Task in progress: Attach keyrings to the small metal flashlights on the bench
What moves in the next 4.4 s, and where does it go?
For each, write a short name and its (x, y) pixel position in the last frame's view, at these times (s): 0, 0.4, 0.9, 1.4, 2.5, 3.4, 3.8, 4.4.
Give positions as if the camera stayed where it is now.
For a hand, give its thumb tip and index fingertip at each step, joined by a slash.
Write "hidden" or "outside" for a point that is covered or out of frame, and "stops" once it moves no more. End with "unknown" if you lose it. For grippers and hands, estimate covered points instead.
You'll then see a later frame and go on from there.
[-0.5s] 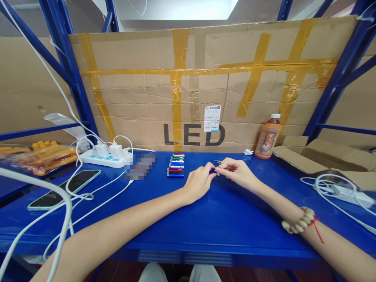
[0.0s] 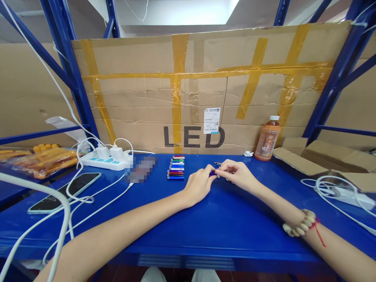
left hand: (216, 176)/(216, 174) (215, 176)/(215, 174) (216, 176)/(216, 174) (216, 176)/(216, 173) (214, 174)/(217, 173) (217, 179)/(217, 185) (217, 178)/(220, 182) (217, 176)/(221, 176)
right hand: (216, 171)/(219, 175) (216, 171)/(220, 175) (216, 172)/(219, 174) (216, 171)/(219, 174) (216, 171)/(219, 173) (220, 179)/(223, 179) (218, 178)/(223, 181) (218, 174)/(224, 179)

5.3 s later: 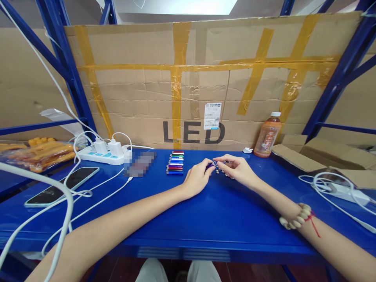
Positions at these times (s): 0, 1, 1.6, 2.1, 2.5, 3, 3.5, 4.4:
small purple metal flashlight: (210, 165) (208, 168) (209, 164) (208, 162) (205, 161) (205, 161) (205, 161) (202, 163)
left hand: (214, 167)/(215, 166) (217, 169)/(214, 168) (211, 161)/(215, 168) (210, 160)/(213, 168) (207, 158)/(208, 167) (209, 159)/(208, 168) (209, 159)/(208, 168) (211, 162)/(206, 163)
right hand: (217, 164)/(213, 161) (224, 165)/(221, 159) (223, 167)/(219, 160) (224, 169)/(222, 168) (214, 176)/(209, 168) (217, 172)/(211, 166) (219, 173)/(218, 173) (217, 163)/(217, 160)

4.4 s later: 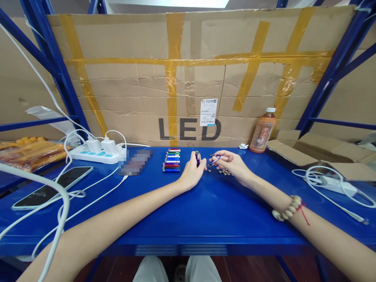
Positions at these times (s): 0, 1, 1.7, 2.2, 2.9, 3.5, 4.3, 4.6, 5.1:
small purple metal flashlight: (198, 160) (195, 159) (195, 159) (195, 158) (206, 167) (201, 164) stops
metal keyring with blue loop: (216, 158) (212, 161) (233, 143) (237, 151) hidden hidden hidden hidden hidden
left hand: (207, 158)/(202, 160) (205, 157)/(200, 158) (203, 159)/(200, 158) (201, 161)/(200, 159) (213, 177)/(210, 169) (205, 170)/(205, 165) stops
right hand: (213, 159)/(213, 156) (212, 160)/(209, 157) (235, 142)/(234, 142) (236, 153)/(233, 149) (237, 160)/(237, 160) (233, 159)/(231, 159) (242, 159)/(234, 157) (239, 160)/(233, 158) (237, 160)/(238, 161)

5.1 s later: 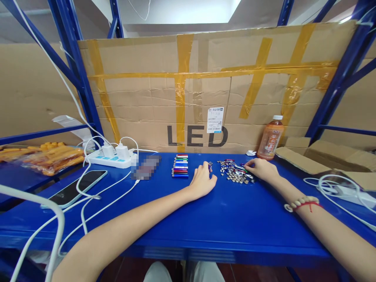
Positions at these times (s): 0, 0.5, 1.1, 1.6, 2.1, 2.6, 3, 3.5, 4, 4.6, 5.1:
small purple metal flashlight: (210, 168) (205, 163) (205, 165) (206, 166) (206, 166) (211, 165) (216, 165) (215, 164) (211, 161) (205, 153) hidden
metal keyring with purple loop: (243, 167) (220, 163) (215, 166) (214, 170) (215, 169) (220, 159) (220, 159) (218, 160) (217, 160) (210, 153) hidden
left hand: (212, 176)/(211, 172) (214, 162)/(211, 166) (214, 162)/(209, 167) (214, 164)/(209, 169) (215, 163)/(210, 169) (216, 163)/(216, 168) (218, 165)/(219, 175) (214, 163)/(217, 171) (215, 160)/(217, 159) (208, 153)/(208, 155) (211, 154)/(211, 150)
right hand: (245, 166)/(246, 168) (223, 164)/(222, 165) (216, 172)/(213, 168) (214, 176)/(213, 178) (215, 174)/(213, 177) (224, 162)/(220, 162) (224, 163)/(218, 159) (222, 164)/(216, 162) (223, 163)/(217, 152) (231, 159)/(225, 152) (232, 159)/(227, 154)

